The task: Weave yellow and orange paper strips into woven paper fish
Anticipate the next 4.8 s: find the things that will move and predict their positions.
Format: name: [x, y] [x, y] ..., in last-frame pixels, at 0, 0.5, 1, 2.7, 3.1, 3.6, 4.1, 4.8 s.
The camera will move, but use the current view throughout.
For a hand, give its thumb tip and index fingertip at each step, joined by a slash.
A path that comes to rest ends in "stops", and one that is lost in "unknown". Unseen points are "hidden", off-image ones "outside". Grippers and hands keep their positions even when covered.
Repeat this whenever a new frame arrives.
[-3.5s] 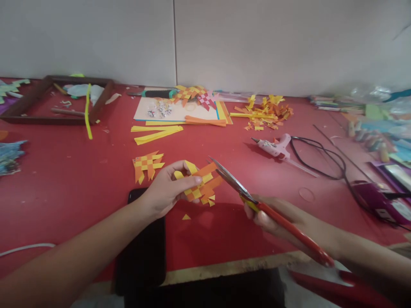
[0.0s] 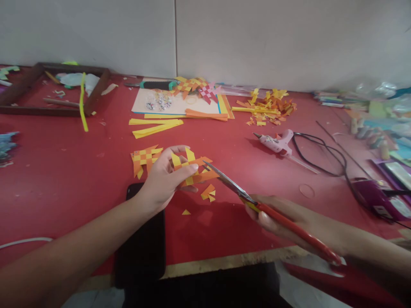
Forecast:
left hand: [200, 164]/[186, 151] [201, 164]/[187, 151] [201, 164]/[187, 151] [205, 172]/[196, 155] stops

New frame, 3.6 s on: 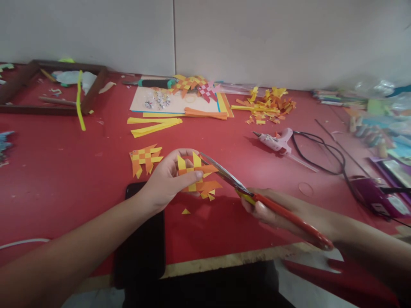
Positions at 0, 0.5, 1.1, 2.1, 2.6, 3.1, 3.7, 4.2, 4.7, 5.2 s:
yellow and orange woven paper fish: [193, 175] [193, 175] [192, 173] [194, 175] [194, 175] [193, 175] [193, 166] [177, 143] [181, 143] [181, 143]
scissors with red and yellow handles: [253, 198] [253, 198] [253, 198] [254, 198] [253, 198] [253, 197] [261, 187] [260, 186] [268, 167] [270, 170]
small bunch of paper offcuts: [208, 194] [208, 194] [208, 194] [208, 194] [208, 194] [208, 194] [208, 194] [208, 194] [208, 194] [217, 189]
left hand: [205, 173]/[195, 156] [206, 173]/[196, 157] [206, 171]/[195, 154] [207, 174]/[197, 158] [207, 174]/[196, 158] [208, 173]/[196, 157] [200, 164]/[187, 149] [181, 144]/[179, 131] [199, 221]/[195, 180] [227, 195]/[213, 159]

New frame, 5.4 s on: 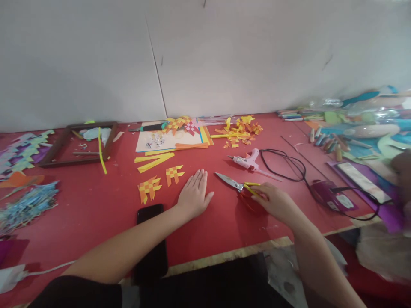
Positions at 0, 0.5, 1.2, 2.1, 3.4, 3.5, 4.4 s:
pink hot glue gun: [247, 161] [249, 167] [264, 178] stops
clear container of googly eyes: [155, 141] [155, 141] [155, 141] [155, 141] [172, 160] [184, 179] [203, 210]
small bunch of paper offcuts: [201, 203] [199, 196] [196, 185] hidden hidden hidden hidden
left hand: [211, 192]/[207, 174] [196, 186]/[206, 171] [169, 154]/[172, 154] [165, 167]/[167, 165] [180, 169]/[155, 143] [192, 190]/[172, 161] [206, 228]/[194, 190]
right hand: [256, 191]/[249, 187] [256, 163]/[245, 163] [192, 223]/[185, 199] [208, 168]/[201, 158] [213, 195]/[209, 191] [214, 195]/[210, 190] [206, 193]/[210, 197]

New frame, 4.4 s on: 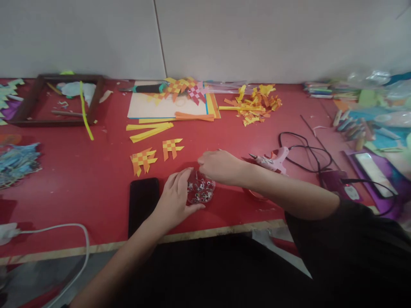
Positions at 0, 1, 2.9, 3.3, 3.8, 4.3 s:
yellow and orange woven paper fish: [170, 147] [170, 147] [170, 147] [171, 146] [175, 149] [184, 162]
pink hot glue gun: [272, 162] [272, 162] hidden [278, 144] [286, 127] [248, 170]
clear container of googly eyes: [200, 187] [201, 186] [134, 121] stops
left hand: [202, 204]/[194, 167] [203, 203]/[194, 168] [171, 139]/[165, 139] [175, 148]/[165, 143] [180, 150]/[177, 144] [188, 160]/[177, 152]

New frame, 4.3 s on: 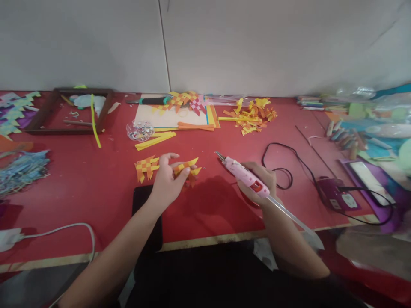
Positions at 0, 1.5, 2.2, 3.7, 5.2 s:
pink hot glue gun: [247, 177] [215, 186] [215, 186] [252, 160] [251, 157]
left hand: [190, 167]/[179, 160] [192, 172]/[194, 177] [190, 172]/[192, 178] [187, 167]/[188, 166] [190, 173]/[192, 171]
right hand: [239, 177]/[238, 171] [217, 182]/[215, 179] [216, 183]/[215, 180] [255, 158]/[253, 156] [200, 165]/[199, 169]

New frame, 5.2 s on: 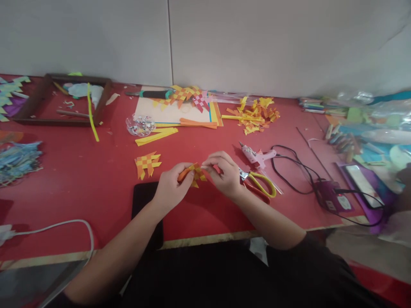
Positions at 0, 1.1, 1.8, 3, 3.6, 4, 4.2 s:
yellow and orange woven paper fish: [195, 173] [196, 173] [198, 174] [200, 177] [198, 172] [198, 163] [196, 161]
left hand: [194, 171]/[195, 169] [194, 174]/[196, 170] [196, 176]/[199, 173] [197, 176]/[200, 174] [196, 172]/[193, 171] [193, 168]/[184, 162] [198, 171]/[196, 162]
right hand: [205, 163]/[203, 167] [203, 171]/[200, 168] [204, 170]/[203, 171] [205, 171]/[204, 174] [205, 174]/[204, 171] [206, 166]/[208, 172] [201, 169]/[201, 172]

